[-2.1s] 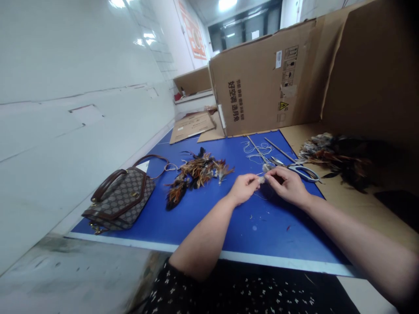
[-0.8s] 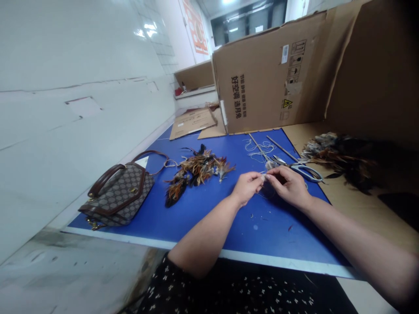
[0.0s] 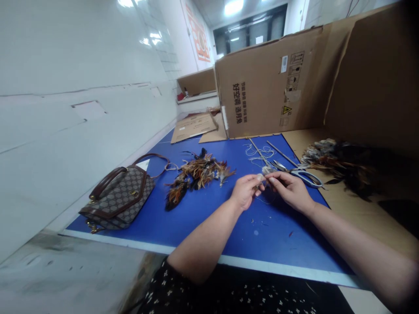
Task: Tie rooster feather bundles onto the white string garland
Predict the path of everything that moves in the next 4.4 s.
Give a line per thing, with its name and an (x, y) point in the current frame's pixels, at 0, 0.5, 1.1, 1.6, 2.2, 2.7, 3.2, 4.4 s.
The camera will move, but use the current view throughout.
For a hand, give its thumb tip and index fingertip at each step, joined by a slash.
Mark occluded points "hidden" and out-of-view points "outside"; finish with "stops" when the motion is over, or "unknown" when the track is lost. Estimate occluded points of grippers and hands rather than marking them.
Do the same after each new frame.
left hand: (264, 177)/(265, 180) (258, 173)/(258, 176) (254, 169)/(253, 175) (266, 176)/(261, 182) (242, 164)/(244, 170) (251, 166)/(251, 174) (264, 174)/(260, 175) (263, 176)/(257, 179)
right hand: (271, 180)/(266, 179) (269, 180)/(265, 178) (268, 181)/(275, 191) (264, 190)/(269, 196) (269, 181)/(269, 186) (273, 175)/(276, 185) (270, 179)/(275, 189) (275, 174)/(278, 184)

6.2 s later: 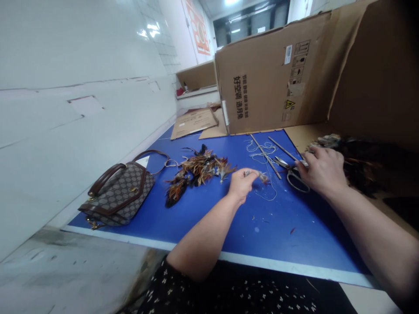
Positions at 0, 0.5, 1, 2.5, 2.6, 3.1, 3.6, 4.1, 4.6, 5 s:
left hand: (262, 172)/(258, 175) (266, 172)/(262, 175) (266, 172)/(270, 171) (270, 179)/(268, 184) stops
right hand: (294, 164)/(299, 161) (269, 178)/(269, 181) (267, 177)/(266, 181) (271, 180)/(263, 175) (272, 181)/(265, 179) (273, 178)/(269, 177) (272, 180)/(263, 177) (271, 179)/(264, 177) (270, 180)/(262, 178) (270, 180)/(264, 173)

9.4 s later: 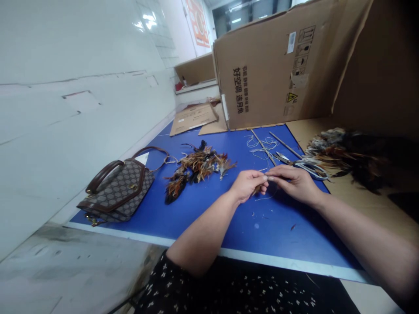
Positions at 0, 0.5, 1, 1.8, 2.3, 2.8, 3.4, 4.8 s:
small brown and grey feather bundle: (266, 179) (269, 177) (266, 176) (266, 172) (261, 169) (241, 161) (244, 161) (269, 179)
left hand: (271, 177)/(269, 180) (271, 176)/(268, 180) (269, 173)/(267, 177) (267, 170)/(268, 168) (262, 167)/(261, 166) (242, 154)/(241, 156) (244, 156)/(244, 157) (273, 176)/(268, 181)
right hand: (271, 178)/(265, 177) (273, 175)/(269, 172) (272, 175)/(265, 172) (268, 175)/(262, 171) (267, 176)/(267, 184) (280, 185)/(283, 184) (281, 179)/(283, 180) (275, 178)/(271, 174)

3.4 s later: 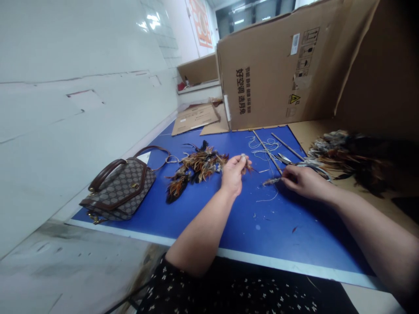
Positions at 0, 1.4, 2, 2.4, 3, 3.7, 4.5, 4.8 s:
small brown and grey feather bundle: (246, 162) (270, 181) (270, 180) (272, 181) (271, 178) (268, 177) (270, 186) (268, 185)
left hand: (247, 156)/(246, 158) (275, 177)/(270, 182) (274, 177)/(270, 181) (275, 179)/(272, 182) (275, 176)/(272, 181) (274, 174)/(272, 180) (276, 178)/(274, 181) (276, 181)/(271, 181)
right hand: (283, 181)/(285, 182) (277, 179)/(273, 175) (276, 179)/(270, 179) (277, 178)/(272, 179) (277, 176)/(271, 174) (275, 179)/(267, 169) (276, 177)/(271, 175) (275, 178)/(269, 174)

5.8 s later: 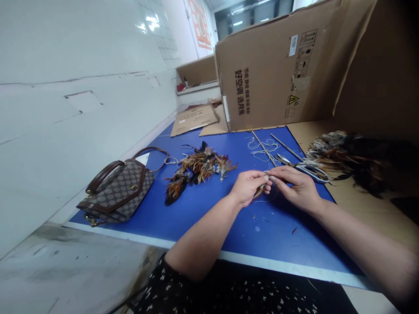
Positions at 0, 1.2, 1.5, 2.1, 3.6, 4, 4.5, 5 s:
small brown and grey feather bundle: (265, 183) (263, 182) (266, 182) (270, 181) (256, 165) (265, 173) stops
short thin white string: hidden (271, 197) (271, 198) (270, 199) (268, 178) (268, 181) stops
left hand: (273, 177)/(270, 179) (271, 175)/(268, 179) (273, 178)/(270, 181) (274, 180)/(272, 183) (258, 163)/(258, 166) (266, 174)/(267, 176) (262, 175)/(264, 178) (267, 175)/(268, 177)
right hand: (274, 179)/(266, 175) (274, 182)/(263, 172) (274, 181)/(265, 173) (276, 179)/(272, 178) (268, 198)/(269, 202) (272, 182)/(273, 183) stops

